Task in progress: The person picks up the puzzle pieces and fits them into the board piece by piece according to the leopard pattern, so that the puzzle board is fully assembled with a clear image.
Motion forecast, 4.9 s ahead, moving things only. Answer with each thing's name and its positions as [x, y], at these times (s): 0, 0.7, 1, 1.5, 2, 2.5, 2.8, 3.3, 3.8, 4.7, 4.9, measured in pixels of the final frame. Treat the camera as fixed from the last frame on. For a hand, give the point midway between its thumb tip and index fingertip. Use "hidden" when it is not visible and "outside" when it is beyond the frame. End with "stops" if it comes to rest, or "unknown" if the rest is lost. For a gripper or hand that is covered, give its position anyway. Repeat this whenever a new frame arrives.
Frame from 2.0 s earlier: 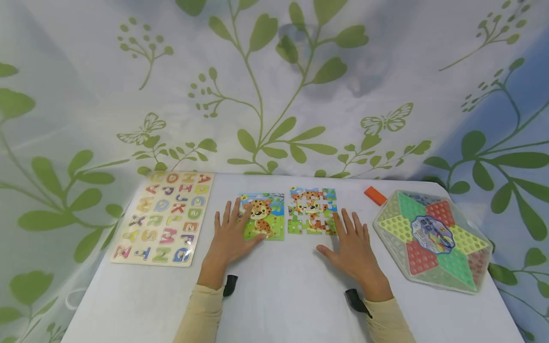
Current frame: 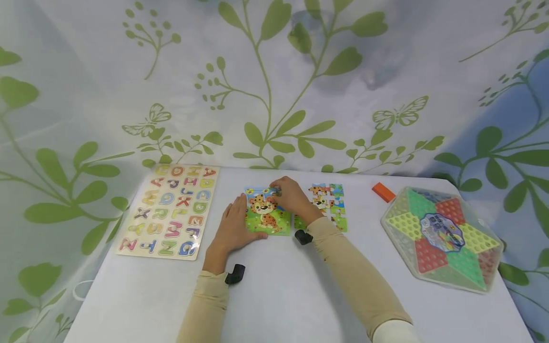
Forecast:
blue sky corner puzzle piece with yellow logo: [272, 190] [254, 193] stops
leopard forehead puzzle piece: [320, 191] [320, 191] [320, 191] [319, 191] [312, 186] [272, 191] [268, 195] stops
blue-green treetop corner puzzle piece: [337, 191] [337, 191] [337, 191] [337, 191] [337, 191] [337, 191] [337, 191] [337, 191] [335, 184] [303, 186] [287, 191]
right hand: [273, 193] [257, 197] [267, 192] [325, 189] [318, 184] [274, 190] [268, 193] [269, 194] [330, 183] [307, 184] [290, 190]

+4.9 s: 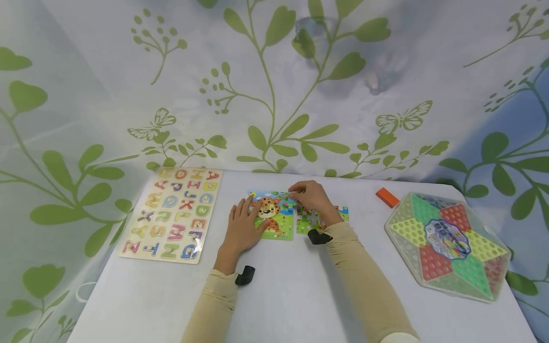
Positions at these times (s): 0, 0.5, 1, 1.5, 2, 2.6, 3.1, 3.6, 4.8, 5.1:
leopard cheek and grass puzzle piece: [303, 211] [303, 210] [303, 210] [304, 209] [306, 206] [265, 208] [255, 212] stops
right hand: [293, 193] [285, 196] [287, 198] [305, 207] [308, 209] [273, 209] [258, 213] [258, 216] [326, 213] [327, 206]

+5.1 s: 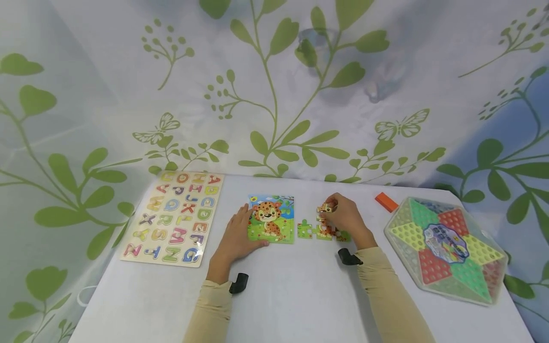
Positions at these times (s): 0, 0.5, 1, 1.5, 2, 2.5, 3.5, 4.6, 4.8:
leopard face puzzle piece: [325, 210] [294, 208] [269, 212] [268, 216] stops
blue and green edge puzzle piece: [341, 215] [341, 215] [341, 215] [341, 215] [341, 215] [340, 214] [299, 214] [286, 217] [286, 217]
right hand: [327, 210] [296, 207] [273, 210] [273, 212] [298, 208] [348, 216] [306, 210] [288, 215] [289, 215]

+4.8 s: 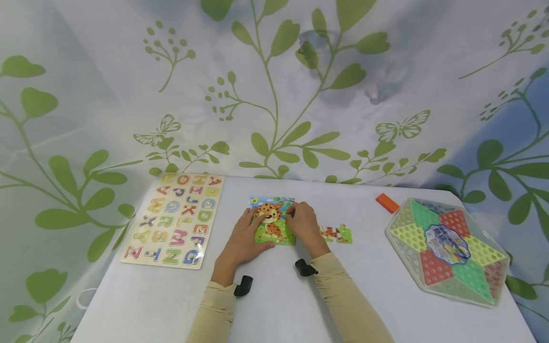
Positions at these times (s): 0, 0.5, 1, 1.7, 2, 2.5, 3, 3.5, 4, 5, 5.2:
green grass corner puzzle piece: hidden hidden [306, 231] [299, 227] [272, 230] [255, 233] [253, 234] [259, 238] stops
leopard body puzzle piece: [329, 232] [329, 232] [329, 232] [329, 232] [329, 232] [329, 232] [329, 232] [327, 233] [324, 233] [269, 232] [270, 233]
left hand: [273, 229] [274, 229] [262, 226] stops
right hand: [290, 216] [293, 216] [315, 231] [307, 227] [280, 225] [261, 228] [258, 229] [293, 222] [330, 236] [274, 228] [275, 229]

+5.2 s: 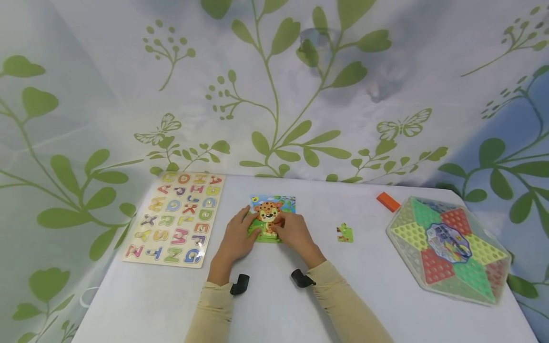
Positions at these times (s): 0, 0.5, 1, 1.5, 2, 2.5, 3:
green corner puzzle piece with leopard tail: [346, 233] [346, 233] [346, 233] [345, 233] [346, 234] [313, 232] [287, 233]
right hand: [276, 228] [277, 229] [330, 225] [347, 237] [346, 236] [317, 224] [287, 225]

